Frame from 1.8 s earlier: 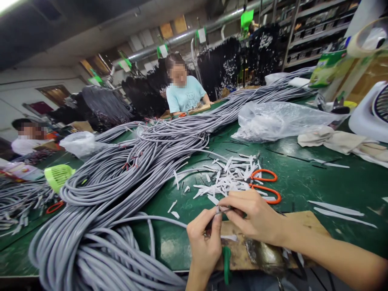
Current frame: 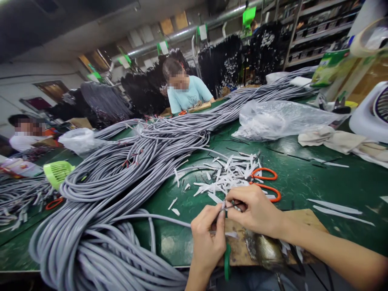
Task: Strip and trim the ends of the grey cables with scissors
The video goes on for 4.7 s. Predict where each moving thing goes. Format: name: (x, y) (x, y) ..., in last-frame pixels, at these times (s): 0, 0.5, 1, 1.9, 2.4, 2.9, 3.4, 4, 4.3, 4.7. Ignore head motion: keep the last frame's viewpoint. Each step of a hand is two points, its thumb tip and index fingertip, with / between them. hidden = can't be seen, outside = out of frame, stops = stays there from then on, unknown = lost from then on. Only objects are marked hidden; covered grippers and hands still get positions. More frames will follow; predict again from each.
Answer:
grey cable: (167, 218) (166, 221) (165, 220) (166, 220) (166, 221) (165, 220) (166, 221) (170, 217) (168, 217) (172, 211)
thin metal pick tool: (234, 205) (233, 205) (233, 205) (235, 205) (233, 209) (237, 210) (236, 211) (233, 218) (241, 200) (241, 200)
left hand: (222, 214)/(228, 208) (215, 210)/(222, 208) (219, 212)/(223, 206) (223, 213)/(229, 208) (218, 212)/(223, 207) (220, 214)/(227, 209) (220, 212)/(226, 213) (222, 210)/(227, 207) (218, 210)/(225, 221) (226, 219)/(236, 213)
right hand: (232, 206)/(230, 209) (229, 208)/(229, 212) (224, 204)/(222, 208) (225, 201)/(228, 209) (231, 203)/(224, 210) (229, 207)/(230, 213) (228, 209)/(231, 216) (233, 210)/(237, 218) (228, 198)/(222, 194) (229, 205)/(235, 210)

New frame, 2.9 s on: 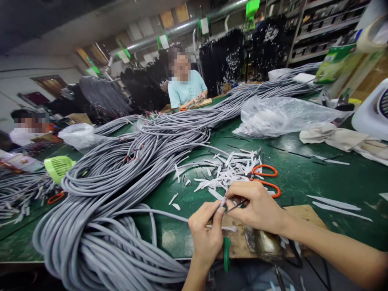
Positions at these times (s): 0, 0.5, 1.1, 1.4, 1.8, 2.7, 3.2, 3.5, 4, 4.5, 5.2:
orange-handled scissors: (261, 179) (261, 179) (261, 179) (261, 179) (261, 179) (261, 179) (261, 179) (261, 179) (255, 182) (242, 173) (223, 195)
grey cable: (167, 214) (167, 215) (171, 211) (169, 211) (173, 205) (172, 209) (164, 216) (162, 217) (164, 216) (156, 216) (156, 216)
thin metal pick tool: (237, 205) (236, 206) (234, 213) (242, 195) (241, 195) (239, 198) (229, 236) (227, 227) hidden hidden hidden
left hand: (221, 209)/(227, 204) (221, 207)/(226, 208) (223, 205)/(228, 202) (219, 205)/(225, 216) (226, 214)/(236, 208) (222, 208)/(233, 204) (212, 201)/(218, 198) (207, 198)/(208, 191) (212, 203)/(210, 191) (202, 200)/(204, 193) (204, 201)/(210, 196)
right hand: (229, 202)/(231, 208) (229, 204)/(232, 211) (233, 205)/(238, 213) (229, 193)/(222, 189) (229, 200)/(236, 205) (229, 194)/(237, 205) (225, 210)/(230, 220) (223, 212)/(229, 217) (267, 180)/(259, 177) (239, 183)/(241, 170) (235, 190)/(228, 192)

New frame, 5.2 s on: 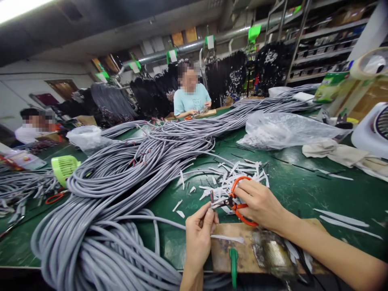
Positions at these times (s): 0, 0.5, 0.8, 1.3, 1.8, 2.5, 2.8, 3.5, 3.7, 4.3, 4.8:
orange-handled scissors: (234, 202) (236, 205) (243, 194) (248, 200) (246, 204) (245, 207) (242, 207) (243, 205) (242, 207) (243, 203) (239, 216)
grey cable: (165, 221) (165, 220) (173, 220) (176, 218) (176, 217) (175, 217) (175, 217) (175, 218) (176, 218) (170, 221) (167, 221)
left hand: (213, 207)/(218, 203) (214, 208)/(220, 211) (229, 213)/(232, 211) (230, 213)/(230, 205) (224, 212)/(228, 216) (225, 215)/(224, 219) (224, 212)/(223, 220) (229, 218)/(226, 216) (223, 213)/(219, 213) (216, 215)/(213, 207) (215, 219)/(215, 217)
right hand: (244, 198)/(236, 200) (238, 200)/(244, 209) (231, 203)/(238, 202) (236, 207)/(240, 209) (240, 211)/(245, 212) (243, 214)/(246, 216) (246, 214)/(247, 216) (238, 212)/(242, 213) (239, 214)/(242, 215) (233, 209)/(245, 208) (231, 217)/(245, 218)

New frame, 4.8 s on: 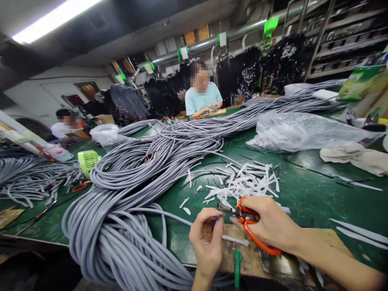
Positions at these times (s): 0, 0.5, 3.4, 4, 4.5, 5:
orange-handled scissors: (244, 218) (243, 219) hidden (274, 185) stops
grey cable: hidden hidden (224, 156) (208, 164) (206, 212) (172, 226)
left hand: (219, 219)/(219, 217) (220, 223)/(229, 230) (223, 253)/(223, 263) (203, 167)/(201, 162) (197, 213)/(203, 206) (225, 213)/(234, 205)
right hand: (235, 218)/(250, 220) (252, 217)/(249, 220) (263, 184)/(262, 180) (260, 210)/(250, 208) (243, 208)/(247, 216) (242, 210)/(237, 200)

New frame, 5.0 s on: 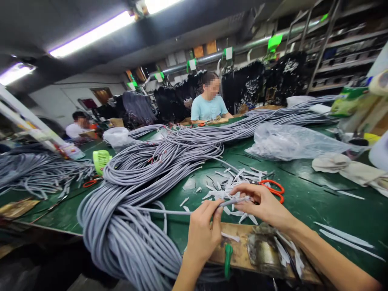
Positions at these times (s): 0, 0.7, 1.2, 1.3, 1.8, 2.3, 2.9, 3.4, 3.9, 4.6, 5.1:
grey cable: (175, 213) (182, 217) (179, 216) (180, 217) (181, 216) (180, 219) (182, 216) stops
thin metal pick tool: hidden (241, 194) (245, 203) (242, 206) stops
left hand: (219, 208)/(227, 202) (227, 210)/(232, 205) (220, 206)/(223, 200) (220, 206)/(223, 201) (223, 208)/(226, 202) (221, 202)/(223, 204) (225, 208)/(226, 205) (223, 208)/(224, 204) (226, 212)/(228, 208) (224, 209)/(225, 218) (228, 213)/(230, 222)
right hand: (234, 206)/(230, 198) (225, 194)/(231, 202) (231, 196)/(228, 202) (229, 201)/(228, 210) (229, 202)/(235, 216) (232, 203)/(231, 209) (232, 202)/(233, 211) (234, 203)/(234, 210) (233, 205)/(236, 214) (232, 205)/(233, 211) (229, 208)/(231, 213)

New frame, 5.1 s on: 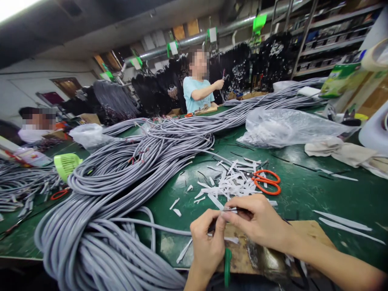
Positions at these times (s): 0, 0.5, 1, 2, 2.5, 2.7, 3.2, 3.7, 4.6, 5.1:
left hand: (223, 217)/(227, 226) (223, 215)/(222, 237) (225, 219)/(225, 233) (225, 218)/(228, 219) (216, 211)/(219, 203) (217, 212)/(220, 203) (220, 214)/(226, 207) (216, 210)/(220, 205) (220, 214)/(223, 208) (222, 215)/(227, 213)
right hand: (224, 213)/(227, 216) (229, 216)/(233, 225) (228, 208)/(242, 225) (226, 212)/(225, 217) (229, 200)/(229, 207) (227, 205)/(232, 215) (228, 209)/(233, 219) (226, 205)/(230, 212) (228, 206)/(232, 211) (226, 212)/(229, 217)

